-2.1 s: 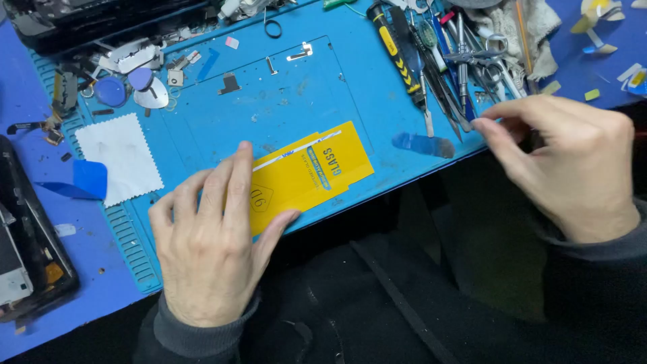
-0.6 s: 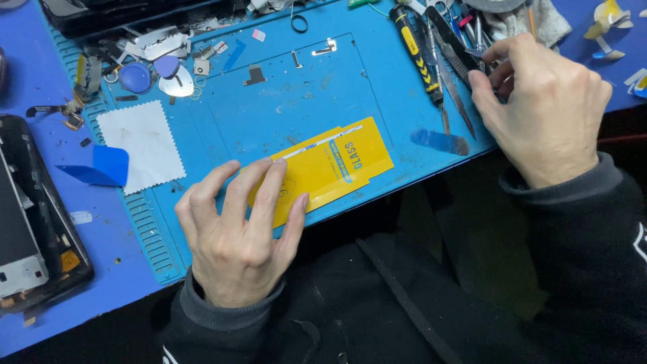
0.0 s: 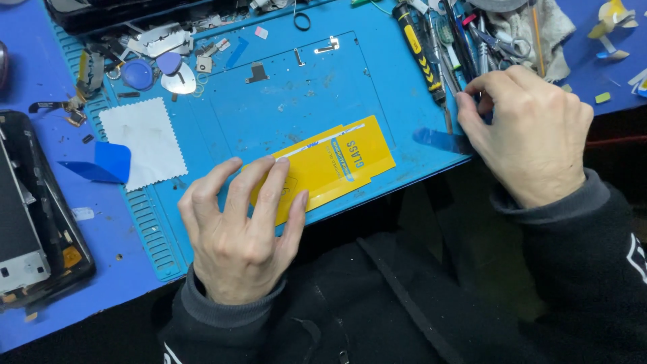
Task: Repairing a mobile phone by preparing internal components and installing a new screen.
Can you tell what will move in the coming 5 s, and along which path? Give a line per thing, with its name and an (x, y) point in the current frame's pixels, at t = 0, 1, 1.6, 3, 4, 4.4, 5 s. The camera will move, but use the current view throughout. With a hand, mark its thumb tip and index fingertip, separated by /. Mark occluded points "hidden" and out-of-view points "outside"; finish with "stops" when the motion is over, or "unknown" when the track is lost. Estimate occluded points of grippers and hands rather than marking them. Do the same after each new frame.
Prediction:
steel scalpel with ribbed flat handle: hidden (440, 197) (421, 230) (445, 94) (434, 101) stops
steel scalpel with ribbed flat handle: (450, 81) (450, 81) (450, 81) hidden (532, 68) (354, 145) (361, 148)
left hand: (295, 195)/(280, 162) (291, 226)/(293, 223) (336, 234)/(323, 233) (267, 196)/(258, 186) (266, 206)/(258, 192) (332, 244)/(313, 209) (364, 266)/(329, 212)
right hand: (459, 97)/(475, 92) (493, 198)/(488, 189) (482, 216)/(474, 214) (452, 101)/(470, 95) (513, 110)/(501, 98) (373, 186)/(360, 190) (369, 200)/(356, 202)

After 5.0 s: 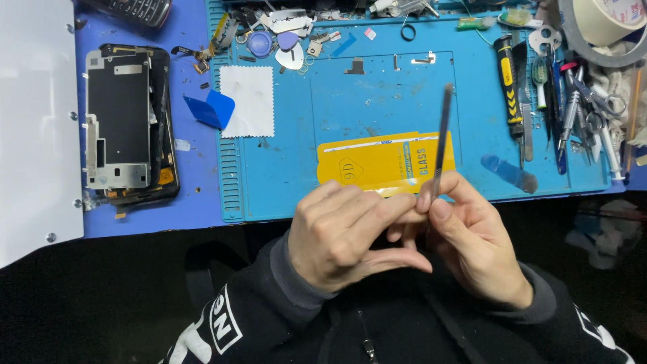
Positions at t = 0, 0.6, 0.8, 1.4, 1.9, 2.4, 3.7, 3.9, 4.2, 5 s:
steel scalpel with ribbed flat handle: (441, 154) (482, 194) (468, 205) (459, 181) (414, 220) (390, 209) (269, 120) (280, 121) (283, 125) (273, 119)
left hand: (425, 264)/(410, 202) (399, 223)/(384, 191) (394, 217)/(387, 212) (390, 208)/(379, 196) (374, 242)/(369, 247) (321, 217)/(306, 196) (349, 189)/(347, 169) (337, 191)/(337, 166) (334, 187)/(333, 170) (336, 184)/(337, 169)
right hand: (441, 205)/(423, 203) (447, 201)/(453, 198) (433, 210)/(439, 207) (467, 182)/(472, 208) (420, 239)/(430, 222) (419, 242)/(411, 225) (350, 138)/(352, 125) (355, 138)/(351, 137) (360, 140)/(352, 144) (345, 145)/(348, 139)

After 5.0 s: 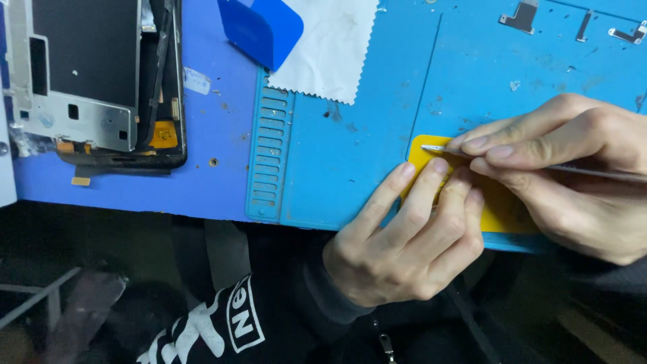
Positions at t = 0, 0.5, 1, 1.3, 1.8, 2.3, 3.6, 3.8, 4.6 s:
steel scalpel with ribbed flat handle: (556, 167) (560, 166) (558, 166) (557, 166) (559, 166) (567, 167) (583, 168) (589, 168) (603, 171)
left hand: (462, 217)/(468, 193) (463, 217)/(468, 196) (463, 212)/(464, 195) (462, 209)/(463, 196) (463, 212)/(464, 195) (462, 209)/(465, 194) (462, 206)/(465, 194) stops
right hand: (489, 156)/(511, 156) (491, 153)/(504, 157) (492, 154)/(512, 157) (489, 157)/(513, 154) (496, 156)/(514, 153) (504, 155)/(519, 151) (526, 156)/(532, 158) (528, 153)/(524, 161) (538, 155)/(536, 164)

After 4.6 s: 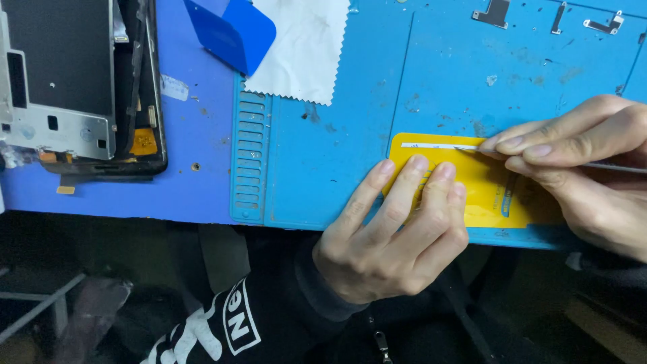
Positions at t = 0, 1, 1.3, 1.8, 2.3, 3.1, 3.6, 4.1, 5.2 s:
steel scalpel with ribbed flat handle: (588, 164) (613, 168) (623, 169) (632, 172) (642, 176) outside outside outside outside
right hand: (524, 150)/(522, 159) (546, 157)/(551, 158) (554, 162)/(565, 160) (567, 167)/(579, 162) (578, 170)/(582, 164) (589, 173)/(597, 168) (600, 172)/(604, 168) (607, 174)/(617, 167) (627, 176)/(629, 170)

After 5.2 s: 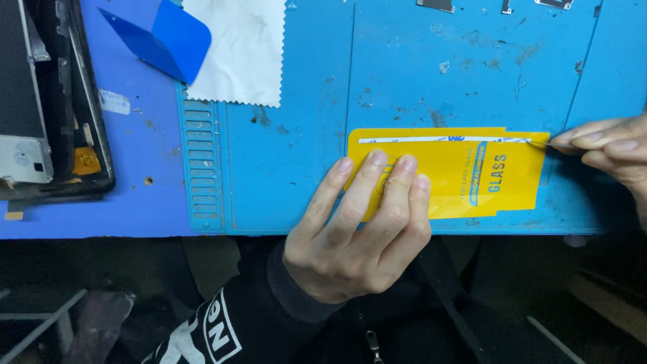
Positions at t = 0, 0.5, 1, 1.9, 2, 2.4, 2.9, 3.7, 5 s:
steel scalpel with ribbed flat handle: (632, 154) (637, 155) (628, 179) (490, 146) (489, 146) (489, 149) (498, 147) (521, 145) (564, 146)
left hand: (407, 188)/(414, 185) (410, 188)/(414, 183) (414, 195)/(412, 185) (407, 210)/(404, 198) (407, 209)/(403, 198) (408, 207)/(403, 196) (407, 200)/(403, 197) (405, 200)/(405, 188) (407, 193)/(404, 193)
right hand: (601, 151)/(601, 144) (607, 153)/(610, 147) (570, 179)/(563, 171) (430, 139)/(454, 134) (432, 139)/(453, 133) (435, 143)/(450, 137) (444, 140)/(464, 133) (462, 142)/(482, 132) (507, 141)/(515, 145)

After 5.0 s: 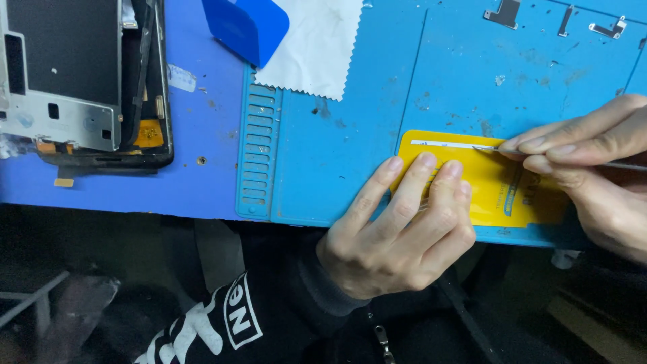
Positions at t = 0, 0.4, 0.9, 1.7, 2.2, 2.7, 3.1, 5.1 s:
steel scalpel with ribbed flat handle: (607, 164) (620, 166) (633, 171) (645, 177) outside outside outside outside
left hand: (453, 195)/(449, 195) (451, 194)/(453, 191) (450, 197)/(453, 190) (458, 199)/(456, 189) (457, 198)/(455, 189) (455, 196)/(458, 189) (446, 201)/(463, 190) (451, 201)/(452, 196)
right hand: (546, 155)/(556, 159) (557, 158)/(569, 162) (567, 165)/(572, 160) (577, 169)/(574, 167) (590, 174)/(602, 169) (598, 175)/(604, 169) (599, 174)/(608, 174) (626, 163)/(614, 156)

